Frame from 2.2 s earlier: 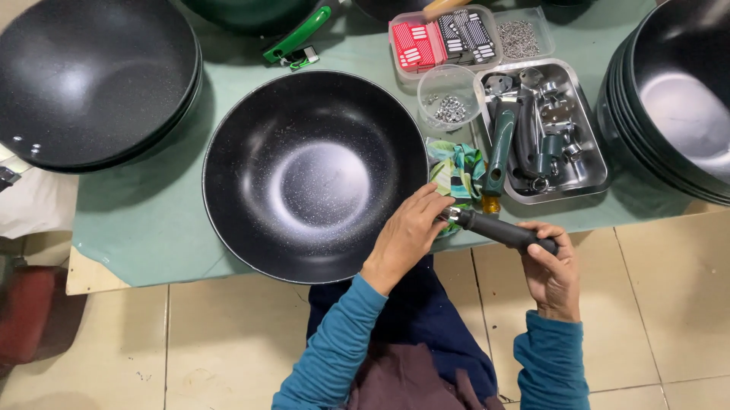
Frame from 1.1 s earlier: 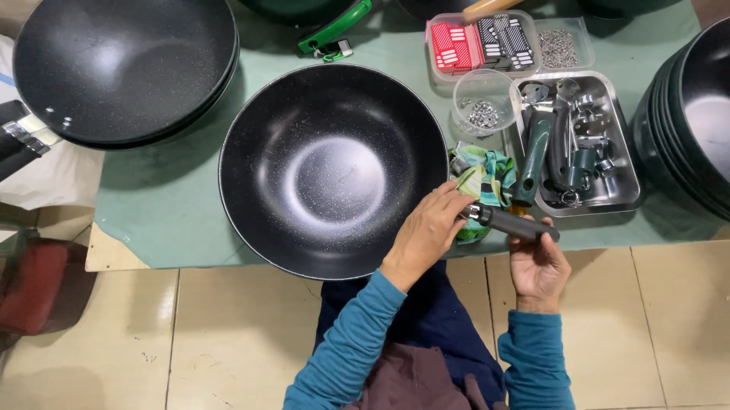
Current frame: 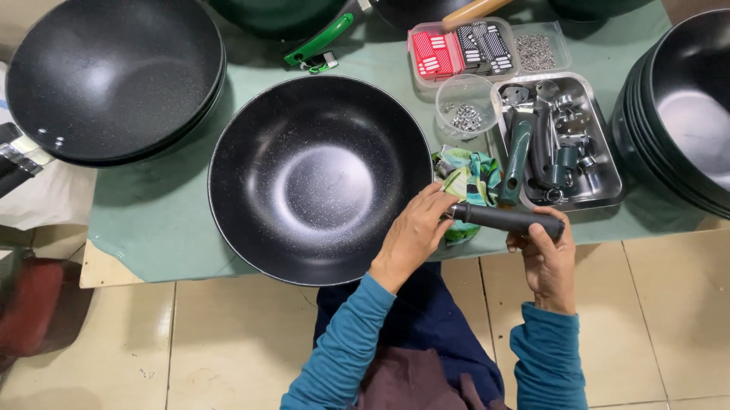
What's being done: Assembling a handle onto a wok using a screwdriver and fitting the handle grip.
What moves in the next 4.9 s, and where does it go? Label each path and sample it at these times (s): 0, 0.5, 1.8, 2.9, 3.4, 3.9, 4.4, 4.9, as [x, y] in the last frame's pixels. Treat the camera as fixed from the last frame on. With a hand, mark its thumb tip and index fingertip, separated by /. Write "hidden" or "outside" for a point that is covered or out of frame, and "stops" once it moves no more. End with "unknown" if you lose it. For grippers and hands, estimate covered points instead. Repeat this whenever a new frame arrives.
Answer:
green end cap with long ring bolt: [559, 177] [559, 177] [559, 177] [559, 177] [595, 171] [648, 226] [671, 271] [635, 243]
left hand: [454, 223]/[458, 197] [452, 223]/[458, 194] [480, 228]/[492, 196] [481, 229]/[489, 199] [483, 230]/[490, 200] [476, 228]/[487, 201] stops
right hand: [534, 227]/[538, 212] [524, 222]/[527, 205] [541, 217]/[526, 196] [546, 193]/[556, 168] [599, 191]/[600, 174] [654, 241]/[656, 223] [679, 281]/[675, 265] [646, 253]/[633, 235]

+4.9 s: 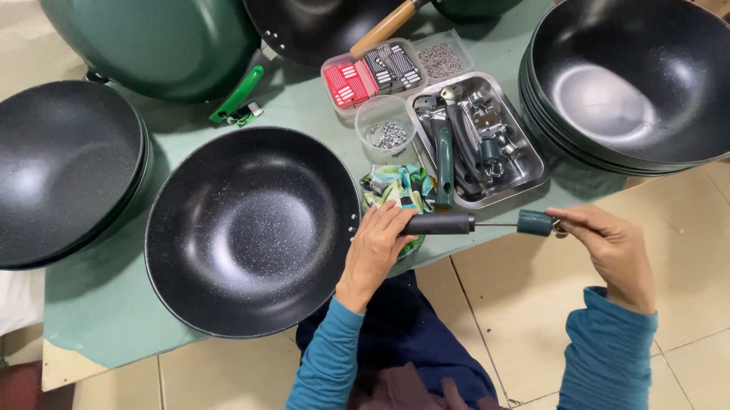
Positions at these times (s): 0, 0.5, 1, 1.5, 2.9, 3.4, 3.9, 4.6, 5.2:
green end cap with long ring bolt: [535, 223] [495, 220] [488, 222] [488, 224] [476, 221] stops
left hand: [413, 236]/[414, 210] [412, 236]/[413, 209] [412, 236]/[413, 209] [411, 236]/[413, 209] [413, 236]/[411, 208] [414, 249]/[417, 240] [360, 218]/[376, 206] [363, 217]/[378, 211] [363, 216]/[378, 211]
right hand: [566, 224]/[550, 211] [524, 218]/[509, 205] [518, 218]/[502, 208] [519, 221]/[503, 210] [485, 231]/[482, 203] [489, 232]/[481, 208] [489, 232]/[482, 207] [490, 232]/[483, 204] [498, 234]/[486, 202]

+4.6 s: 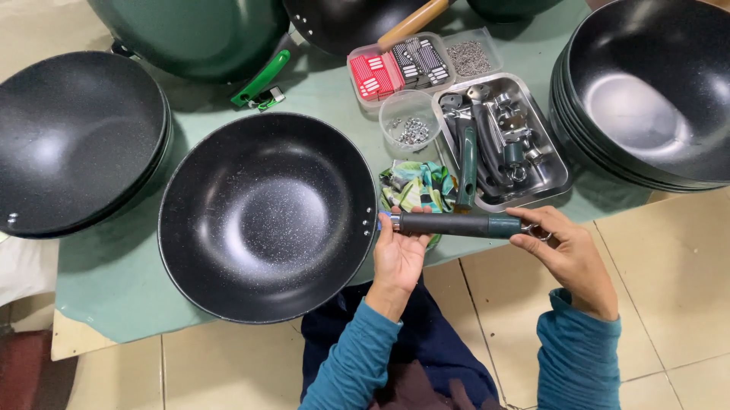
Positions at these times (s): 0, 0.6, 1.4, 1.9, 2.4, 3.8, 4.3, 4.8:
right hand: [514, 239]/[508, 210] [521, 242]/[512, 209] [534, 244]/[513, 201] [526, 236]/[513, 220] [524, 236]/[520, 219] [535, 243]/[510, 218] [522, 229]/[519, 221] [534, 238]/[513, 213]

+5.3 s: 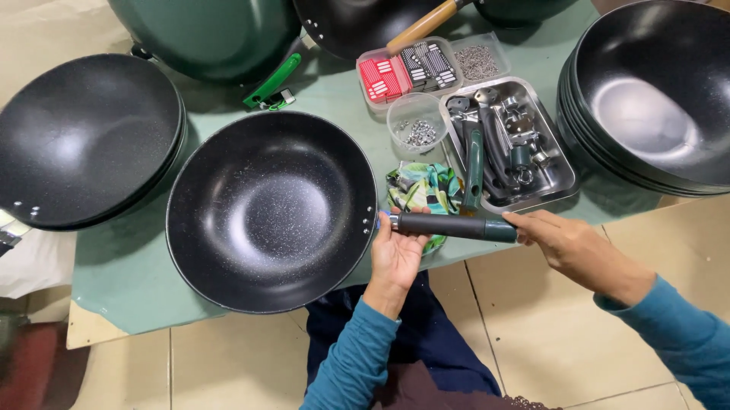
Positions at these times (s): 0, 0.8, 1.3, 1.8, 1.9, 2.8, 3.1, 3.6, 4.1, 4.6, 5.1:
right hand: [546, 239]/[508, 217] [529, 233]/[524, 215] [522, 250]/[519, 223] [526, 235]/[514, 200] [528, 229]/[514, 203] [538, 231]/[523, 223] [533, 245]/[523, 215] [538, 253]/[530, 226] [539, 245]/[534, 218] [537, 227]/[529, 219] [538, 254]/[534, 222]

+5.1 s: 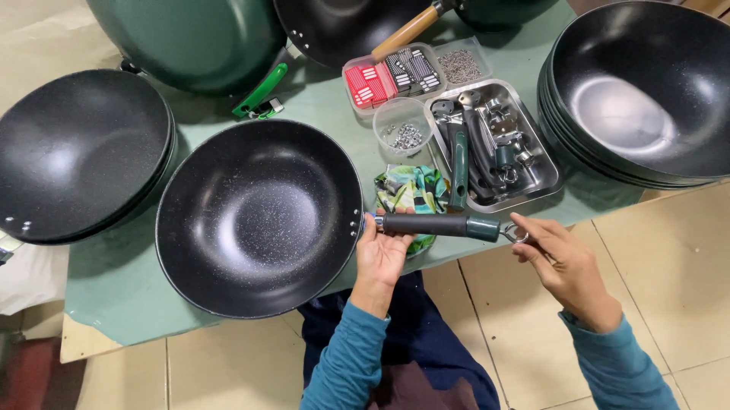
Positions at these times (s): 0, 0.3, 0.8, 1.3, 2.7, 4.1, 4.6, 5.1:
right hand: [519, 246]/[514, 215] [517, 242]/[512, 213] [513, 217]/[510, 218] [516, 241]/[506, 211] [511, 215]/[512, 229] [509, 231]/[505, 232] [508, 227]/[504, 234] [504, 217]/[497, 222]

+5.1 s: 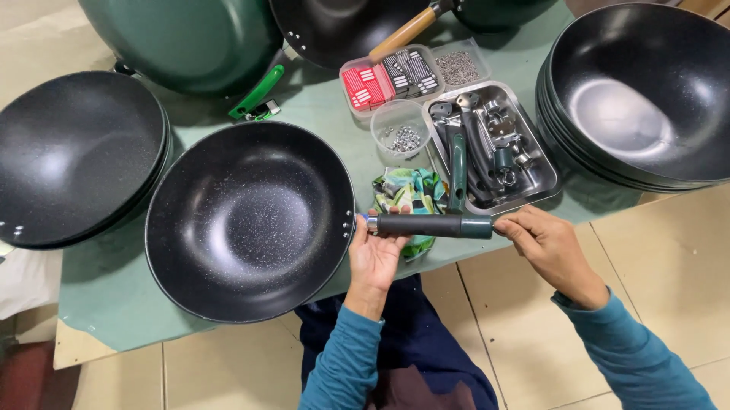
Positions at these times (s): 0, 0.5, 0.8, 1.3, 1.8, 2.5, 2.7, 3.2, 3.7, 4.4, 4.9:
left hand: [359, 216]/[374, 210] [357, 218]/[359, 210] [358, 218]/[360, 210] [358, 218]/[362, 207] [354, 219]/[361, 207] [364, 223]/[370, 213] stops
right hand: [502, 222]/[495, 227] [503, 227]/[488, 219] [503, 225]/[492, 216] [502, 250]/[489, 214] [490, 218]/[487, 226] [501, 228]/[494, 224] [501, 223]/[496, 221] [497, 247]/[490, 216] [494, 243]/[487, 216] [501, 254]/[492, 219] [500, 251]/[491, 224]

